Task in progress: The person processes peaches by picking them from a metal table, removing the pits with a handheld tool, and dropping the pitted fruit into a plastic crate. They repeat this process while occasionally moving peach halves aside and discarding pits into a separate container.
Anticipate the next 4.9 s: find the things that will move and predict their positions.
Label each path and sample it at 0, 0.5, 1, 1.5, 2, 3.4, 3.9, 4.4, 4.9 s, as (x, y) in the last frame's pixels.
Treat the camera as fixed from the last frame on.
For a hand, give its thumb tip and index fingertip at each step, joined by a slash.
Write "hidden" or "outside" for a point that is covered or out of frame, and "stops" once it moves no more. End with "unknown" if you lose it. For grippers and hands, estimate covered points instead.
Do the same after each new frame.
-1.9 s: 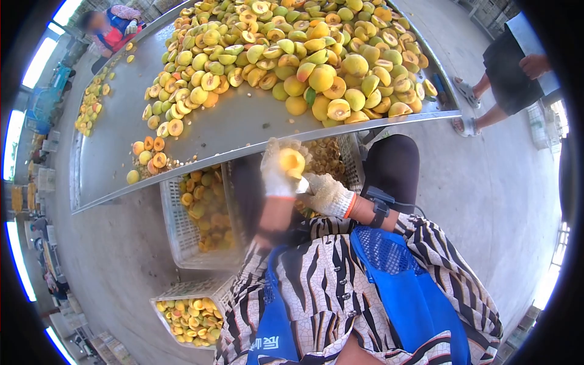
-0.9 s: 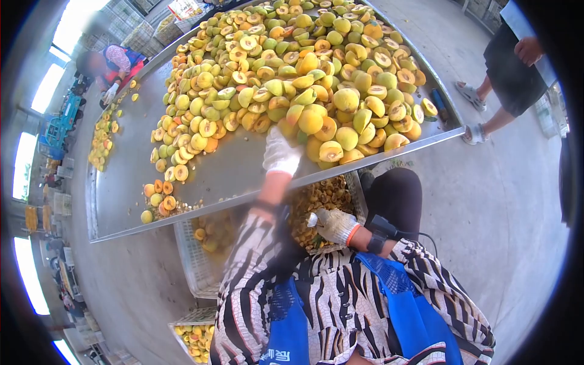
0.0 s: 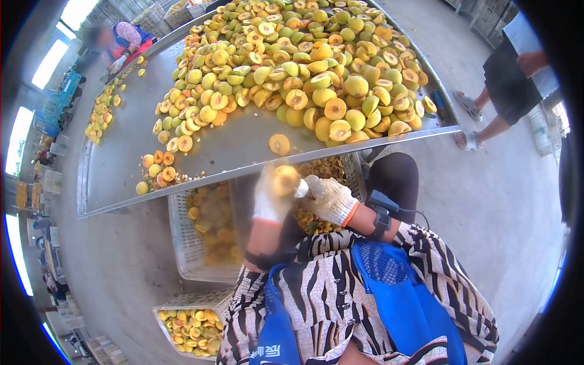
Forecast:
metal pitting tool: (302, 188) (304, 197) (318, 197) (316, 208) (317, 208) (323, 185) (315, 184) (307, 191) (312, 204)
yellow peach half: (285, 179) (294, 185) (306, 186) (308, 195) (312, 195) hidden hidden hidden hidden
yellow peach half: (279, 144) (279, 144) (279, 144) (279, 144) (279, 144) (291, 140) (283, 169) (293, 182) (303, 189)
left hand: (265, 164)/(283, 163) (278, 172)/(290, 171) (307, 178)/(307, 168) (300, 172)/(311, 180) (313, 180)/(319, 184) (298, 145)/(284, 132) (270, 153)/(283, 156) (283, 166)/(295, 169) (285, 164)/(302, 171)
right hand: (304, 205)/(308, 191) (309, 211)/(310, 202) (313, 212)/(311, 212) (314, 223)/(316, 227) (317, 231)/(320, 231) (316, 202)/(318, 204) (307, 197)/(311, 191) (311, 203)/(308, 198) (307, 218)/(305, 214)

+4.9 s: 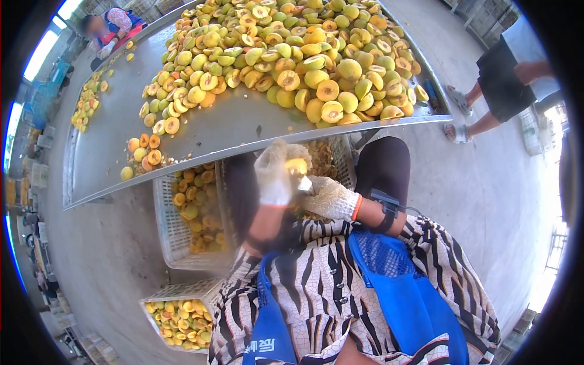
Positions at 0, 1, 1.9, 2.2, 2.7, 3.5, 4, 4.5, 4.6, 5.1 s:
metal pitting tool: (305, 184) (315, 164) (321, 160) (311, 161) (302, 161) (305, 177) (307, 184) (306, 182) (304, 183) (311, 187)
yellow peach half: (296, 167) (214, 160) hidden hidden hidden hidden hidden hidden hidden hidden
greenish-yellow peach half: hidden hidden (258, 116) (257, 136) (270, 149) (291, 168) (299, 169) (298, 167) (298, 169) (283, 168)
orange-yellow peach half: hidden hidden (282, 116) (295, 124) stops
left hand: (277, 141)/(294, 149) (199, 149)/(203, 145) (268, 123)/(253, 109) (242, 122)/(258, 122) (276, 152)/(282, 143) (277, 147)/(290, 147) (288, 153)/(296, 156) (292, 147)/(302, 153) (297, 152)/(306, 157) (304, 158)/(311, 161)
right hand: (300, 198)/(297, 195) (309, 185)/(314, 190) (312, 176)/(315, 178) (303, 176)/(307, 169) (296, 171)/(300, 161) (307, 187)/(304, 180) (302, 196)/(300, 192) (299, 200)/(299, 203) (300, 201)/(300, 202) (311, 195)/(322, 200)

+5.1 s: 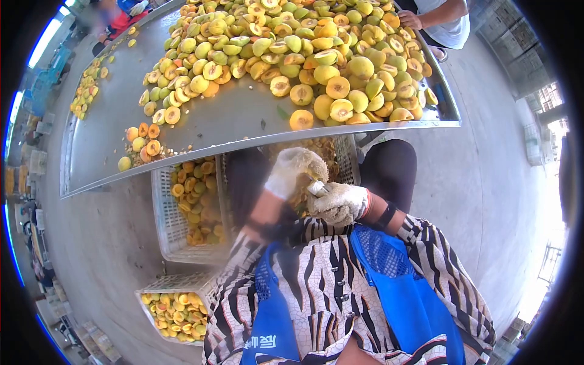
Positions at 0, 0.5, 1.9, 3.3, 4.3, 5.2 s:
metal pitting tool: (317, 188) (319, 174) (318, 165) (309, 185) (315, 201) (320, 175)
greenish-yellow peach half: (289, 167) (274, 166) hidden hidden hidden hidden
orange-yellow peach half: (301, 120) (301, 120) (293, 154) (302, 169) (303, 176) hidden
left hand: (312, 159)/(318, 161) (258, 142)/(271, 146) (286, 142)/(292, 135) (289, 145)/(305, 152) (297, 148)/(308, 152) (294, 82)/(267, 65)
right hand: (317, 196)/(327, 203) (314, 195)/(317, 196) (316, 179)/(311, 180) (307, 198)/(306, 197) (316, 214)/(314, 216) (313, 190)/(309, 186)

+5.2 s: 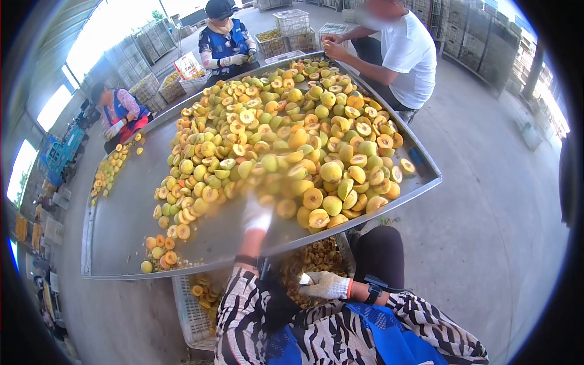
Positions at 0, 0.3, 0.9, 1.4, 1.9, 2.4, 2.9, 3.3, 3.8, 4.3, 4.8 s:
metal pitting tool: (305, 278) (309, 272) (293, 272) (285, 277) (294, 283) (296, 288) (300, 291) (303, 276) (315, 268) (316, 275) (288, 274)
yellow peach half: (266, 201) (269, 207) (269, 259) (275, 267) (288, 270) (293, 272) (295, 277) hidden hidden hidden hidden
yellow peach half: (287, 208) (287, 208) (287, 208) (287, 208) (287, 208) (287, 208) (287, 208) (287, 208) (279, 216) (271, 225) (270, 264)
left hand: (273, 203)/(250, 191) (271, 211)/(261, 203) (245, 248)/(260, 247) (253, 256)/(267, 256) (265, 256)/(282, 260) (276, 255)/(289, 255) (283, 265)/(294, 265) (206, 261)/(197, 258) (297, 206)/(282, 201) (270, 220)/(273, 215) (250, 252)/(267, 249)
right hand: (299, 292)/(298, 287) (305, 283)/(311, 273) (288, 284)/(298, 273) (286, 290)/(292, 278) (292, 295)/(294, 285) (293, 305)/(297, 303) (306, 300)/(302, 303) (303, 292)/(309, 295) (311, 283)/(315, 283) (311, 289)/(313, 287) (290, 283)/(294, 276)

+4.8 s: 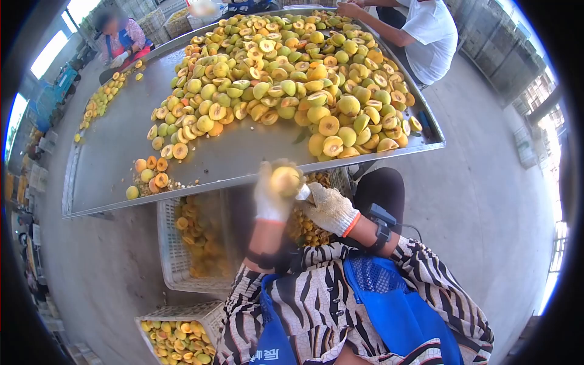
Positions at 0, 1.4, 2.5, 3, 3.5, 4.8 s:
metal pitting tool: (304, 193) (311, 200) (313, 206) (311, 209) (308, 211) (322, 201)
yellow peach half: (285, 180) (302, 185) (307, 190) (307, 193) (306, 195) hidden
left hand: (265, 163)/(285, 162) (289, 169)/(301, 172) (295, 171)/(308, 178) (297, 173)/(312, 180) (301, 175)/(315, 183) (315, 154)/(304, 131)
right hand: (305, 202)/(308, 196) (311, 212)/(315, 201) (310, 221)/(307, 216) (310, 223)/(307, 217) (307, 230)/(306, 229) (316, 213)/(315, 212)

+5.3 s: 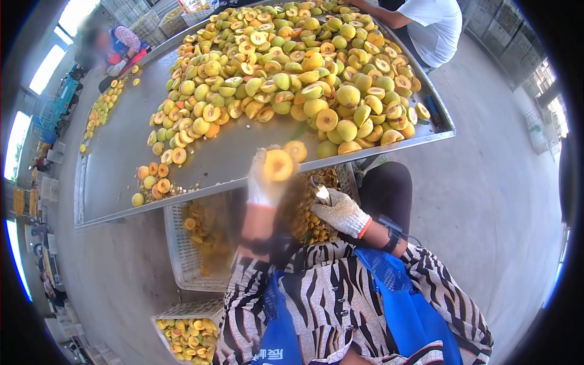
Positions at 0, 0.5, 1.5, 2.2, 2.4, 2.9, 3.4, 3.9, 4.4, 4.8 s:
metal pitting tool: (321, 193) (300, 201) (313, 219) (319, 192) (318, 195) (309, 192) (298, 204) (303, 205) (310, 210) (305, 214)
yellow peach half: (277, 165) (283, 192) (302, 206) hidden hidden hidden hidden hidden hidden hidden
yellow peach half: (295, 151) (244, 152) (244, 152) (244, 152) (246, 146) (264, 180) (282, 195) (285, 197) (287, 198) (292, 202)
left hand: (266, 153)/(279, 150) (267, 176)/(282, 171) (297, 184)/(309, 192) (206, 180)/(194, 172) (253, 148)/(240, 137) (249, 168)/(264, 163) (259, 180)/(280, 181) (273, 186)/(289, 183) (262, 181)/(287, 184) (264, 184)/(290, 188)
right hand: (312, 207)/(317, 202) (300, 217)/(306, 205) (314, 236)/(316, 237) (315, 205)/(317, 204) (313, 207)/(317, 205) (303, 205)/(309, 199) (300, 216)/(300, 208) (296, 217)/(298, 193) (305, 217)/(309, 208) (305, 225)/(307, 212)

